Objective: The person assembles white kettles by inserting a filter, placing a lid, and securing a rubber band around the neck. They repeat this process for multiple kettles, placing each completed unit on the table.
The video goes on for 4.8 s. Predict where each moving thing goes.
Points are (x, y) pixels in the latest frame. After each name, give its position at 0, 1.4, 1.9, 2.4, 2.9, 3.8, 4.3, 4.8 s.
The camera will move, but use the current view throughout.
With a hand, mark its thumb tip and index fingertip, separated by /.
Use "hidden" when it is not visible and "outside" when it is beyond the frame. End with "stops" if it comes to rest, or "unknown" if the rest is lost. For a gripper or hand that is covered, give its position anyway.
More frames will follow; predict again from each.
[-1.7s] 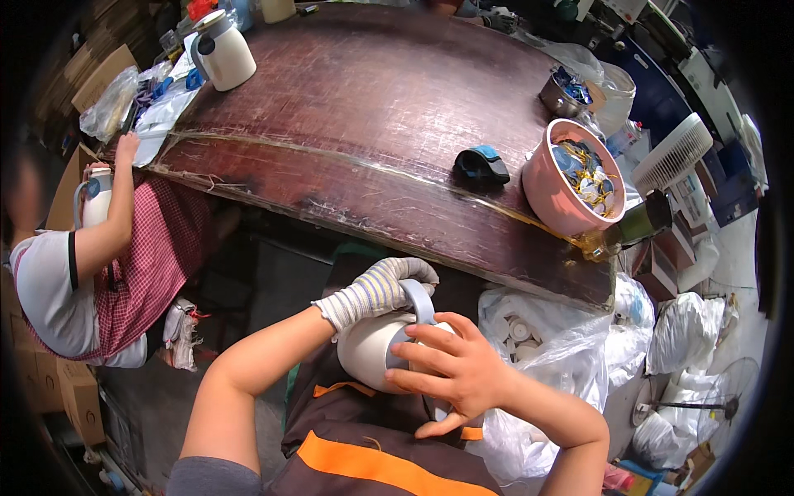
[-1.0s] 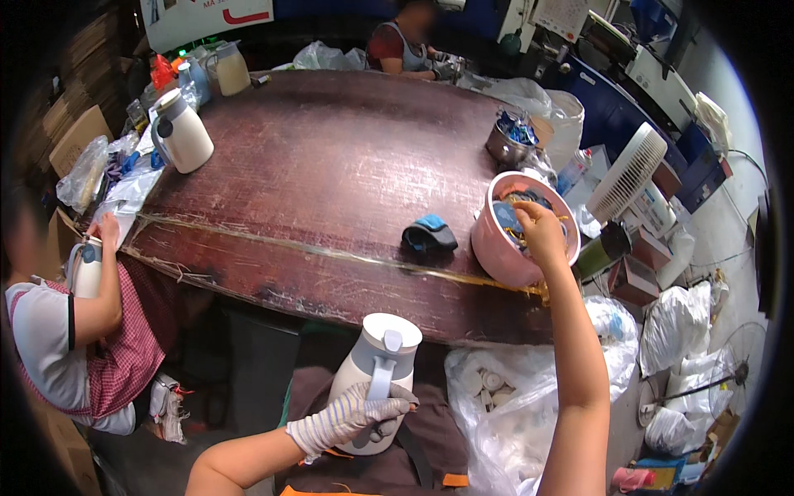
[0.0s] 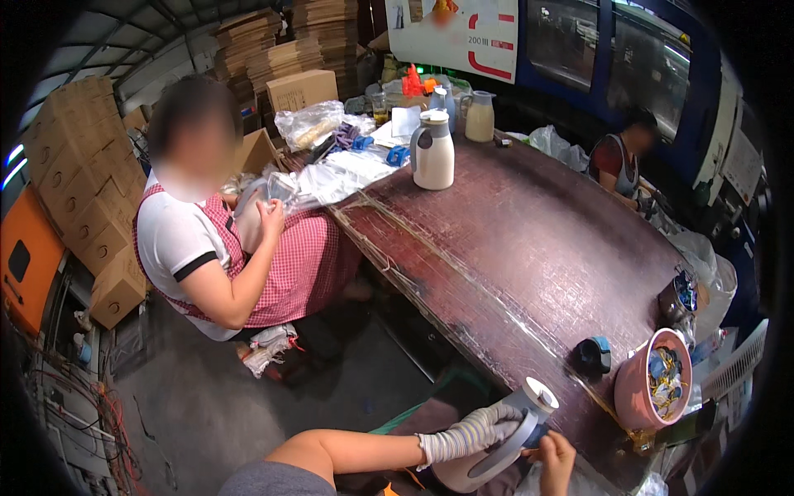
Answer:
white kettle with grey handle: (494, 444) (495, 442) (472, 444) (463, 444) (454, 431) (434, 192) (436, 162) (436, 162)
white kettle lid: (541, 393) (544, 394) (532, 404) (517, 401) (507, 384) (435, 144) (438, 122) (438, 122)
round tag on yellow elastic band: (536, 435) (524, 443) (513, 450) (527, 451) (507, 445) hidden hidden hidden
left hand: (514, 425)/(520, 419) (510, 454)/(523, 444) (487, 419)/(497, 396) (482, 414)/(480, 393) (470, 400)/(467, 378) (422, 184)/(392, 166) (494, 305)/(488, 292) (490, 306)/(489, 292)
right hand: (545, 437)/(542, 435) (513, 449)/(526, 440) (508, 456)/(511, 455) (525, 457)/(528, 459) (506, 458)/(513, 458) (495, 474)/(491, 473) (505, 473)/(494, 480) (511, 468)/(503, 479)

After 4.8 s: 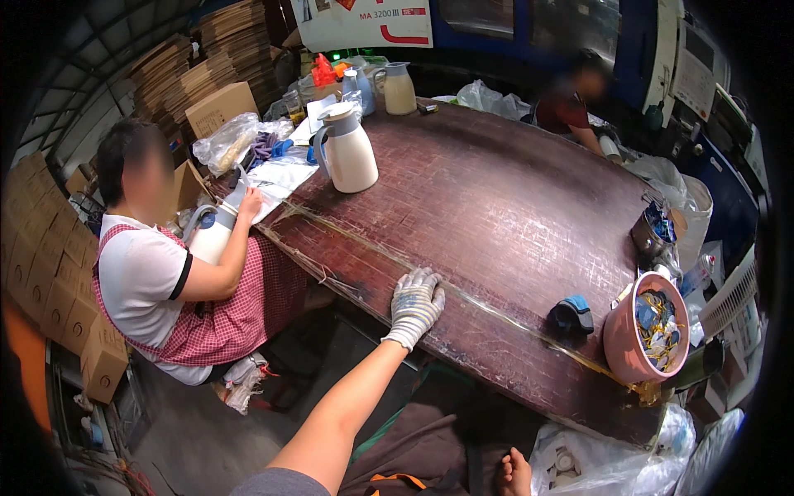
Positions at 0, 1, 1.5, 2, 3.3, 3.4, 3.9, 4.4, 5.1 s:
white kettle with grey handle: hidden hidden hidden hidden (570, 166) (570, 166) (570, 166) (524, 233) (475, 474)
left hand: (441, 290)/(437, 275) (436, 291)/(434, 279) (436, 290)/(434, 279) (435, 290)/(433, 279) (437, 290)/(434, 279) (437, 290)/(434, 279) (429, 286)/(430, 281) (435, 287)/(434, 285) (470, 408)/(473, 405)
right hand: (513, 447)/(508, 459) (501, 451)/(492, 462) (501, 452)/(496, 467) (501, 453)/(493, 468) (503, 452)/(493, 466) (502, 452)/(491, 464) (503, 331)/(510, 305) (539, 240)/(557, 215) (492, 476)/(512, 455)

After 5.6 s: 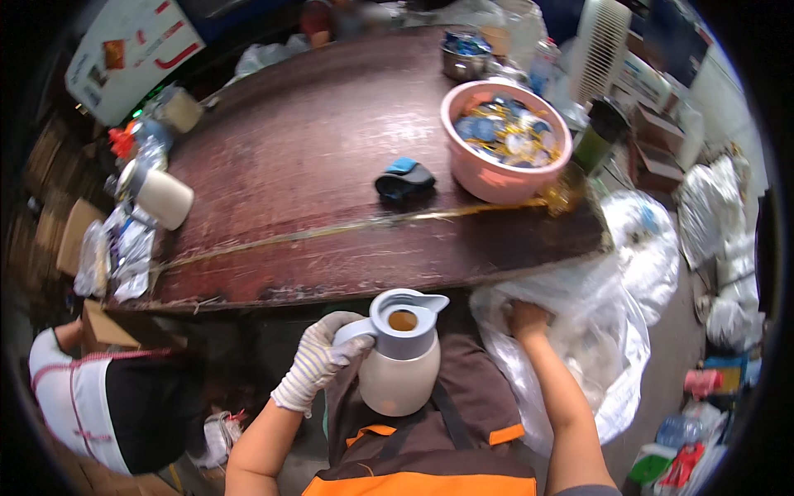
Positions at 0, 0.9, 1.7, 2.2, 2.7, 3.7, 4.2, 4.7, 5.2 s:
white kettle with grey handle: (399, 356) (379, 369) (379, 380) (358, 406) (364, 406) (383, 369) (379, 353) (380, 354) (372, 370)
white kettle lid: hidden hidden (421, 352) (389, 409) (407, 381) (376, 295) (368, 280) (379, 276) (373, 282)
round tag on yellow elastic band: hidden hidden hidden hidden hidden hidden (511, 98) (399, 337) (339, 334)
left hand: (374, 340)/(370, 326) (379, 369)/(376, 351) (391, 394)/(393, 366) (403, 330)/(404, 319) (382, 343)/(382, 322) (390, 376)/(405, 372) (383, 345)/(397, 342) (376, 345)/(378, 334) (339, 332)/(338, 324)
right hand: (509, 316)/(517, 301) (533, 347)/(535, 335) (409, 386)/(409, 323) (391, 438)/(357, 401) (402, 423)/(378, 373) (478, 141)/(491, 113) (502, 107)/(505, 102) (392, 355)/(398, 354) (412, 337)/(391, 325)

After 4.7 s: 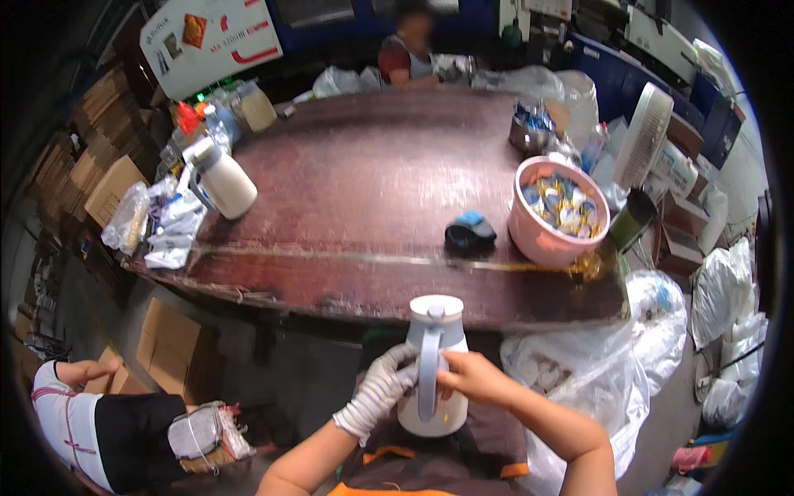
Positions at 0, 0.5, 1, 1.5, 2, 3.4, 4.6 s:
white kettle with grey handle: (434, 370) (430, 373) (430, 372) (428, 378) (407, 397) (338, 317) (250, 175)
white kettle lid: (435, 306) (432, 310) (428, 310) (444, 327) (417, 344) (298, 257) (228, 141)
round tag on yellow elastic band: (442, 362) (394, 349) (420, 374) (471, 354) (466, 385) (337, 238) hidden
left hand: (421, 366)/(422, 357) (393, 348)/(392, 341) (419, 386)/(411, 358) (412, 375)/(409, 350) (389, 372)/(383, 352) (284, 309)/(268, 285) (329, 266)/(324, 265)
right hand: (433, 377)/(436, 378) (462, 359)/(443, 348) (421, 397)/(423, 383) (459, 367)/(476, 367) (460, 397)/(477, 399) (456, 405)/(462, 408) (455, 389)/(461, 396)

